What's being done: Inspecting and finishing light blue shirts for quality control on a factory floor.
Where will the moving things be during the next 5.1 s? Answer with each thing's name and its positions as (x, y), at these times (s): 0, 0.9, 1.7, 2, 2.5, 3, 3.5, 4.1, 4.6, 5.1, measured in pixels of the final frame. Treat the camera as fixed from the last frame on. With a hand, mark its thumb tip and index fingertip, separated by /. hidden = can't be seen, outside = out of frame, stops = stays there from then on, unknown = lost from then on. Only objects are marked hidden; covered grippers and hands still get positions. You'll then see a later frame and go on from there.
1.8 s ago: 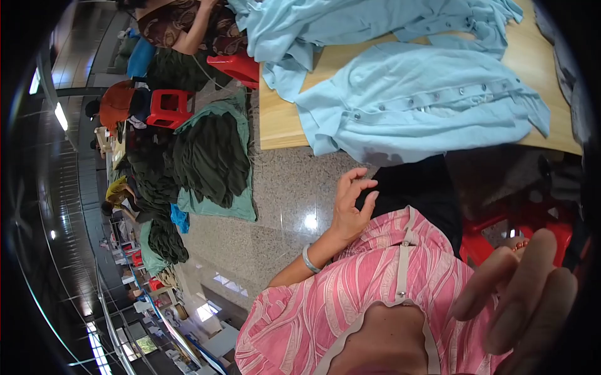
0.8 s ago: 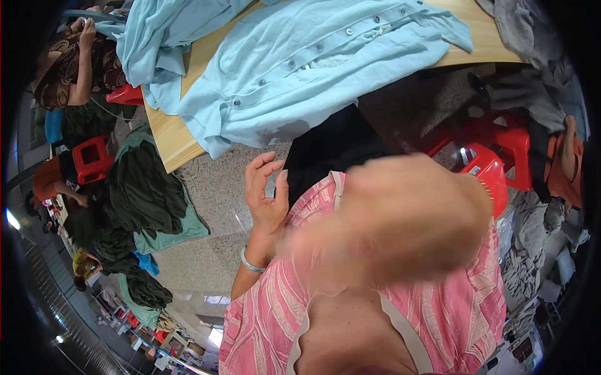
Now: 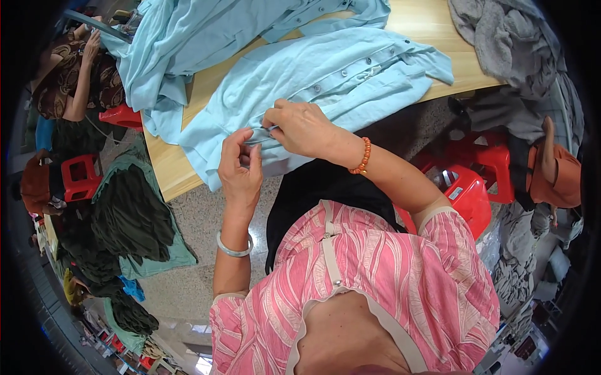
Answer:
light blue button-up shirt: (310, 90) (311, 84) (318, 81) (322, 85) (314, 89) (308, 94) stops
left hand: (257, 147)/(250, 132) (270, 143)/(267, 142) (258, 142)/(255, 139) (257, 122)/(257, 119) (268, 128)/(265, 131) (265, 126)/(264, 132) (266, 137)/(267, 129) (261, 132)/(263, 132) (245, 131)/(247, 129) (287, 134)/(279, 120)
right hand: (277, 131)/(273, 121) (272, 135)/(274, 132) (267, 146)/(267, 140) (269, 146)/(271, 144) (276, 146)/(276, 136) (276, 140)/(274, 128) (277, 137)/(276, 127) (281, 135)/(276, 129) (297, 121)/(296, 115) (299, 116)/(300, 121)

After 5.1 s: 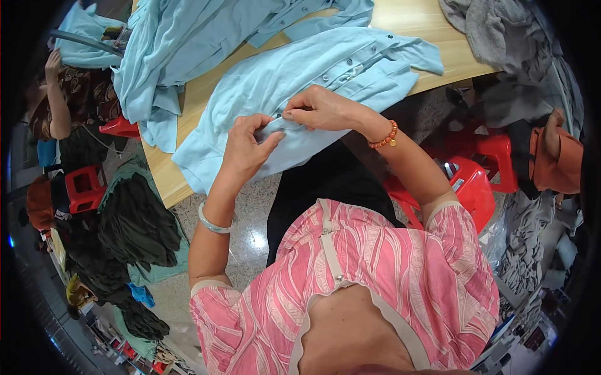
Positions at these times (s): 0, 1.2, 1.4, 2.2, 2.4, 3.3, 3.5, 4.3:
light blue button-up shirt: (300, 94) (302, 96) (299, 90) (314, 77) (315, 81) (302, 97) stops
left hand: (279, 134)/(271, 121) (274, 120)/(275, 115) (280, 112)/(277, 110) (274, 116)/(274, 118) (275, 129)/(275, 120) (261, 129)/(260, 126) (259, 132)/(257, 124) (292, 130)/(284, 123)
right hand: (289, 116)/(291, 121) (293, 138)/(292, 132) (292, 138)/(292, 130) (281, 129)/(284, 119) (280, 132)/(282, 123) (301, 125)/(301, 119) (309, 120)/(306, 115) (297, 128)/(299, 118)

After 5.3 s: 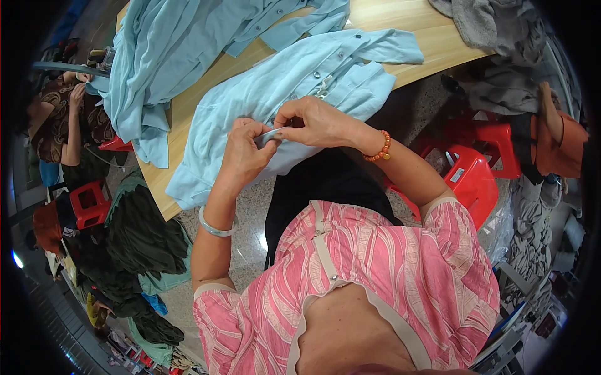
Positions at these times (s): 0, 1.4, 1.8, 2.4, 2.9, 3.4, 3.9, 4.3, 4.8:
light blue button-up shirt: (280, 103) (294, 100) (295, 101) (289, 99) (289, 98) (293, 100) (292, 101) (293, 100) (294, 92)
left hand: (276, 141)/(267, 135) (268, 118)/(268, 122) (267, 119)/(268, 120) (267, 126)/(268, 124) (267, 125)/(268, 122) (286, 122)/(283, 107) (306, 123)/(297, 114) (303, 124)/(297, 120) (293, 100)/(293, 95)
right hand: (281, 136)/(283, 129) (278, 133)/(280, 124) (277, 134)/(277, 123) (283, 131)/(282, 122) (286, 129)/(288, 124) (314, 104)/(306, 107) (312, 113)/(303, 106) (311, 116)/(309, 108) (313, 115)/(310, 110)

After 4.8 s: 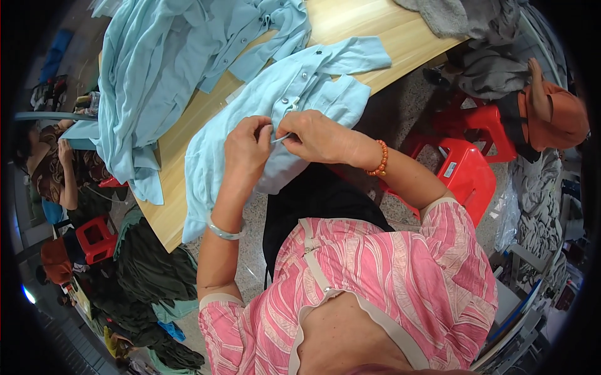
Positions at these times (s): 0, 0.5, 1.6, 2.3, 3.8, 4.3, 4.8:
light blue button-up shirt: (268, 120) (281, 115) (277, 119) (275, 122) (258, 124) (263, 120) (265, 120)
left hand: (268, 128)/(268, 123) (268, 125)/(268, 129) (269, 132)/(270, 132) (269, 174)/(244, 151) (259, 138)/(248, 114) (273, 130)/(265, 105) (287, 120)/(282, 119)
right hand: (289, 140)/(285, 135) (280, 141)/(278, 130) (287, 135)/(284, 128) (281, 125)/(285, 121) (285, 105)/(280, 106) (289, 103)/(288, 103) (290, 110)/(292, 112)

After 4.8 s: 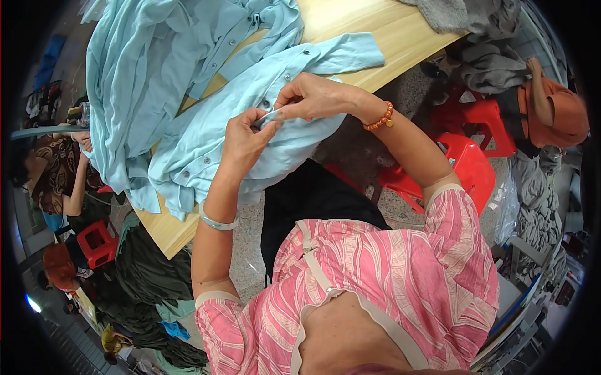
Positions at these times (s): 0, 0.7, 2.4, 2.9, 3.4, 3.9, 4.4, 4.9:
left hand: (279, 123)/(274, 121) (256, 103)/(255, 102) (261, 122)/(261, 119) (263, 114)/(265, 115) (268, 118)/(266, 109) (297, 113)/(290, 109) (294, 116)/(288, 110) (288, 90)/(287, 88)
right hand: (281, 114)/(283, 115) (284, 120)/(279, 112) (274, 126)/(276, 119) (281, 118)/(280, 114) (317, 106)/(316, 100) (305, 94)/(310, 103) (304, 105)/(303, 99) (309, 110)/(307, 104)

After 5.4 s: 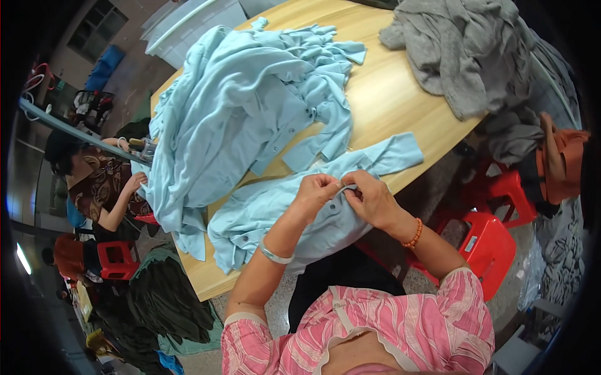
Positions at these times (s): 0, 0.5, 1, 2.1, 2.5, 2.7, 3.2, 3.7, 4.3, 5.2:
left hand: (343, 182)/(341, 186) (341, 184)/(340, 186) (340, 194)/(338, 190) (331, 189)/(331, 182) (359, 193)/(355, 185) (357, 194)/(351, 190) (357, 195)/(351, 190) (342, 172)/(342, 167) (344, 174)/(342, 170) (353, 169)/(350, 174)
right hand: (349, 192)/(348, 182) (347, 193)/(344, 183) (350, 200)/(347, 190) (374, 188)/(375, 183) (368, 184)/(368, 181) (365, 182)/(365, 187) (361, 190)/(364, 186) (363, 188)/(362, 185) (361, 182)/(360, 184) (359, 178)/(360, 170)

